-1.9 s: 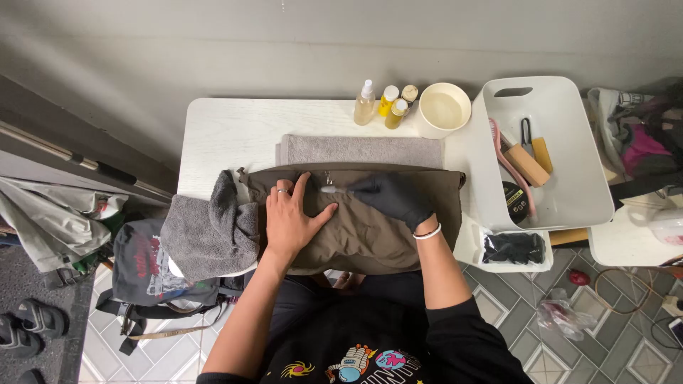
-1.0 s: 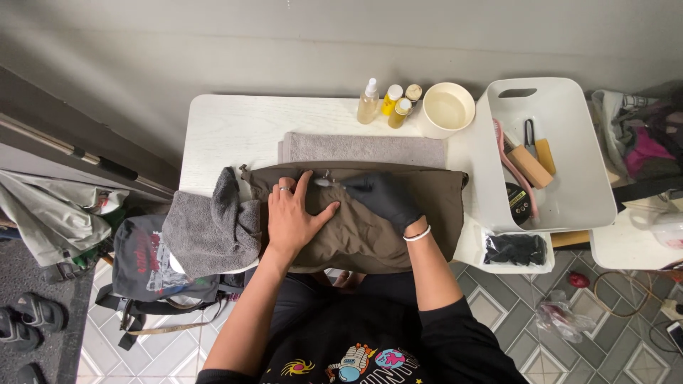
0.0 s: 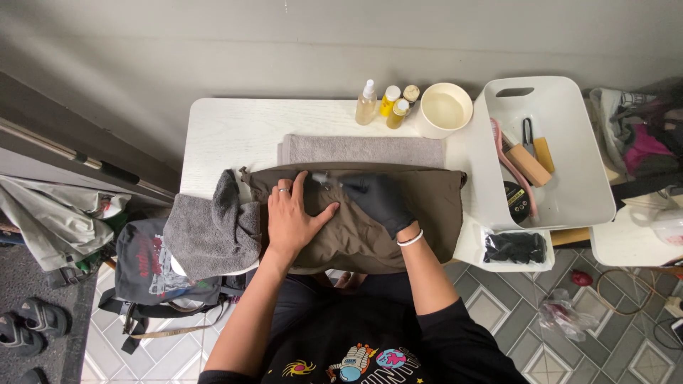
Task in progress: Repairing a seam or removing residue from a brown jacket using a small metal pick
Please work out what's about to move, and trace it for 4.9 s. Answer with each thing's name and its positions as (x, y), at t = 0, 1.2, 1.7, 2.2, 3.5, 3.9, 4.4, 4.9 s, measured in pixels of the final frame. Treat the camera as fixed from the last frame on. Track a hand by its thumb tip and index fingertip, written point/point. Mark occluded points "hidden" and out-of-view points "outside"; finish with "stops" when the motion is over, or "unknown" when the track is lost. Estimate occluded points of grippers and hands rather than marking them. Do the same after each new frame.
small clear-handled brush tool: (335, 182) (325, 180) (326, 182) (327, 181) (348, 188) (349, 181) (354, 190) (344, 189)
right hand: (343, 186)/(339, 179) (335, 182)/(329, 177) (335, 185)/(330, 180) (334, 184)/(329, 177) (360, 189)/(354, 182) (362, 184)/(357, 179) (362, 189)/(360, 183) (354, 188)/(349, 183)

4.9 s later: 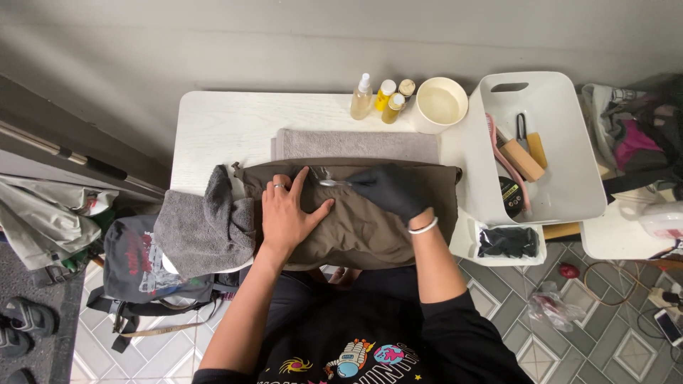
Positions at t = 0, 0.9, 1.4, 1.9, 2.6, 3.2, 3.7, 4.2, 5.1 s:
small clear-handled brush tool: (340, 183) (353, 175) (352, 170) (349, 170) (346, 170) (348, 186) (351, 173) stops
right hand: (350, 183)/(346, 177) (368, 176)/(363, 171) (367, 171)/(363, 170) (360, 175)/(353, 170) (359, 173)/(353, 170) (360, 189)/(354, 182) (365, 176)/(360, 170) (363, 177)/(357, 170) (360, 179)/(355, 172)

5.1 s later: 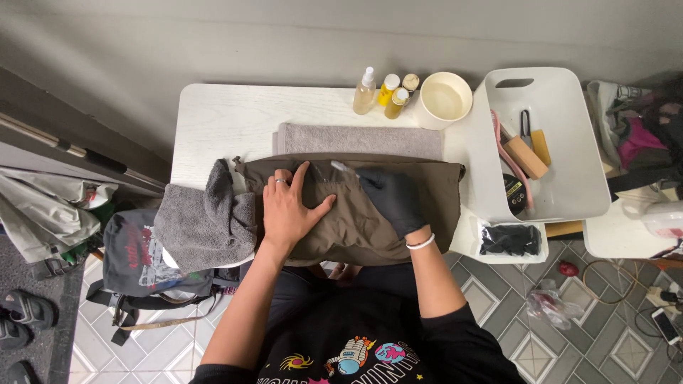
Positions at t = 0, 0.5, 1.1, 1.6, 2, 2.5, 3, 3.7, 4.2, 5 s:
small clear-handled brush tool: (350, 171) (352, 171) (360, 181) (348, 173) (347, 171) (352, 178) (354, 192) (355, 179) (357, 185) (355, 171)
right hand: (361, 176)/(357, 168) (361, 176)/(357, 171) (371, 199)/(368, 176) (358, 197)/(352, 178) (356, 195)/(353, 177) (361, 203)/(357, 184) (365, 217)/(362, 194) (366, 205)/(362, 184) (366, 211)/(363, 188) (365, 196)/(361, 178)

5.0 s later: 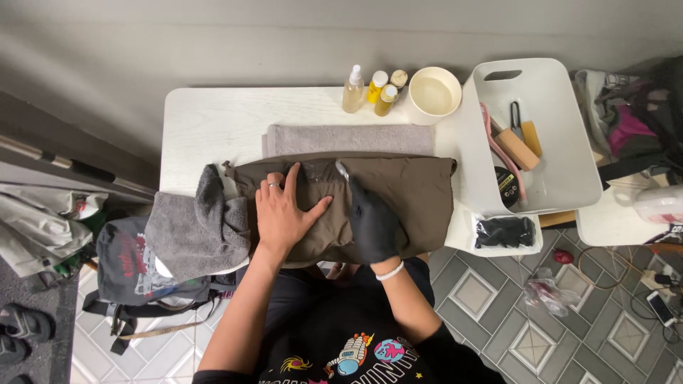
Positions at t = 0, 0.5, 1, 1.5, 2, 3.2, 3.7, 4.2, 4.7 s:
small clear-handled brush tool: (347, 175) (358, 161) (363, 162) (371, 161) (369, 162) (370, 161) (381, 161) (354, 168) (350, 183)
dark grey fluffy towel: (198, 227) (188, 221) (233, 210) (227, 216) (213, 220) (231, 215) (203, 223) (224, 215) (224, 215)
left hand: (329, 202)/(295, 165) (226, 201)/(210, 193) (337, 184)/(347, 167) (333, 186)/(320, 162) (284, 174)/(286, 153) (344, 186)/(340, 174) (286, 181)/(263, 160) (349, 204)/(316, 161) (348, 204)/(326, 165)
right hand: (358, 200)/(353, 182) (365, 183)/(364, 167) (368, 183)/(371, 168) (374, 183)/(377, 168) (372, 184)/(376, 168) (377, 185)/(374, 171) (384, 183)/(376, 172) (364, 192)/(362, 174) (361, 197)/(357, 187)

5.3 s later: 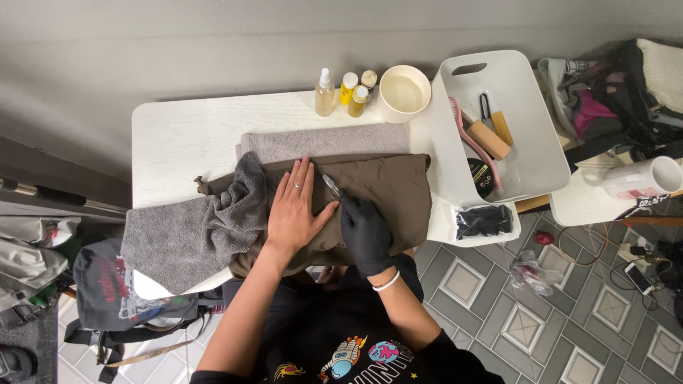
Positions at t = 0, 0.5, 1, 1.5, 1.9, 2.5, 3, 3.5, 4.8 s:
small clear-handled brush tool: (334, 189) (333, 190) (333, 186) (329, 182) (322, 174) (328, 183) (330, 183) (334, 181) (342, 188)
right hand: (347, 209)/(342, 193) (346, 210)/(342, 197) (347, 209)/(341, 190) (341, 206)/(335, 188) (337, 203)/(332, 183) (337, 204)/(336, 188) (343, 206)/(337, 187) (346, 205)/(340, 185) (352, 209)/(346, 194)

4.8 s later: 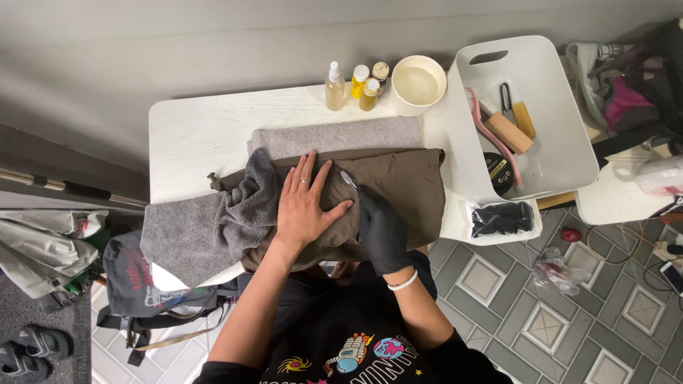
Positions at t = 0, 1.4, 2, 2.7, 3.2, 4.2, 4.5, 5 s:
small clear-handled brush tool: (351, 183) (352, 177) (357, 183) (359, 172) (359, 177) (370, 159) (380, 148) (384, 153)
dark grey fluffy towel: (212, 225) (212, 225) (212, 225) (212, 225) (212, 225) (212, 225) (203, 226) (227, 222)
left hand: (351, 204)/(331, 161) (352, 206)/(330, 161) (353, 204)/(330, 160) (352, 203)/(329, 159) (353, 204)/(329, 159) (343, 197)/(317, 156) (270, 176)/(265, 164) (368, 191)/(364, 177)
right hand: (361, 205)/(356, 190) (363, 200)/(356, 180) (368, 207)/(363, 187) (368, 191)/(364, 174) (369, 200)/(363, 181) (381, 179)/(377, 160) (385, 166)/(386, 149) (387, 167)/(390, 148)

